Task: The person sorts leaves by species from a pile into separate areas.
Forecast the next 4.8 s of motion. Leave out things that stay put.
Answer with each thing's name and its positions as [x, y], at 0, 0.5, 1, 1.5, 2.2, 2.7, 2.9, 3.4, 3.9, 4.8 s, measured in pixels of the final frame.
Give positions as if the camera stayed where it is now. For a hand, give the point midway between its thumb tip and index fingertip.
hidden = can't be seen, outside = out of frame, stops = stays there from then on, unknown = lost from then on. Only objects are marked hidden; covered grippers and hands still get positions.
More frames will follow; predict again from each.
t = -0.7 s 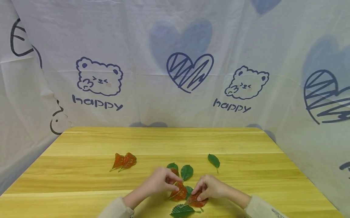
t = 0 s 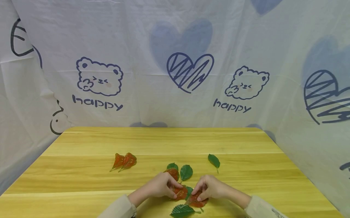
small green leaf: [186, 173] [186, 173] [186, 173] [186, 173] [184, 172] [184, 171] [188, 170] [194, 165] [202, 165] [221, 157]
right hand: [193, 193] [193, 193] [194, 191] [192, 175] [187, 171] [187, 170] [188, 167] [195, 163] [204, 160] [222, 154]

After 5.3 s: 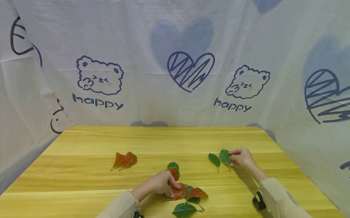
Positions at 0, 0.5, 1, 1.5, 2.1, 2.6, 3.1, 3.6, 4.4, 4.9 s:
orange-red leaf: [180, 191] [179, 192] [180, 192] [180, 192] [180, 191] [179, 192] [179, 191] [180, 192] [177, 178] [165, 163]
dark red leaf: [197, 193] [197, 193] [197, 193] [197, 193] [197, 193] [197, 193] [197, 196] [196, 200] stops
left hand: [176, 189] [176, 189] [176, 189] [176, 189] [177, 189] [177, 189] [177, 189] [177, 188] [176, 174] [164, 160]
right hand: [226, 153] [225, 156] [224, 157] [219, 160] [206, 172] [198, 182] [194, 188] [194, 191] stops

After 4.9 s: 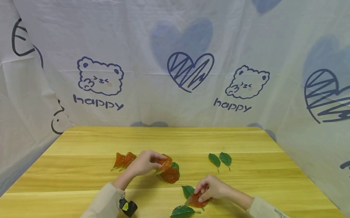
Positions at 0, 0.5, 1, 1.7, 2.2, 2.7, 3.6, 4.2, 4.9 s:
orange-red leaf: [165, 163] [151, 158] [142, 160] [139, 160] stops
left hand: [164, 160] [151, 154] [143, 156] [140, 158] [140, 157] [151, 155] [167, 171] [167, 176] [164, 175]

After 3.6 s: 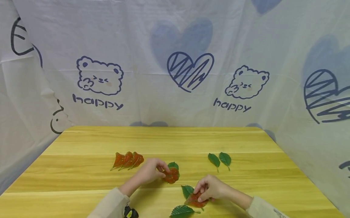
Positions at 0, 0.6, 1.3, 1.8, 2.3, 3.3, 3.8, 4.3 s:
dark red leaf: [196, 200] [196, 200] [197, 198] [193, 196] hidden hidden [192, 191] [192, 191]
large serrated green leaf: [182, 211] [182, 211] [182, 211] [182, 211] [182, 211] [180, 212] [180, 209] [187, 197]
right hand: [195, 193] [194, 193] [195, 189] [192, 191] [188, 199] [183, 203] [182, 201] [187, 191]

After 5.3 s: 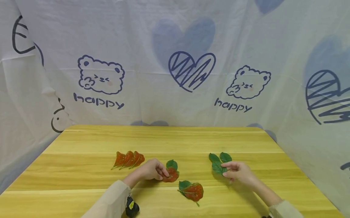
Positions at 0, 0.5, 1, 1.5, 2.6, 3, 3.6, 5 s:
large serrated green leaf: [219, 168] [233, 155] [238, 154] [236, 158] stops
right hand: [218, 166] [230, 154] [235, 154] [234, 157] [228, 157] [218, 160] [203, 172] [187, 186]

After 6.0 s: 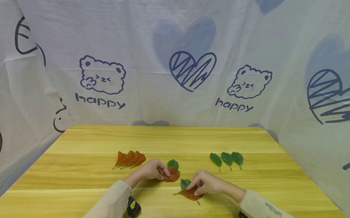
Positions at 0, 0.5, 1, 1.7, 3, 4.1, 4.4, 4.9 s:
broad red leaf: [172, 175] [168, 172] [158, 171] [138, 169] [115, 178] stops
left hand: [165, 174] [164, 172] [155, 172] [137, 172] [116, 179] [117, 165] [130, 162] [148, 163]

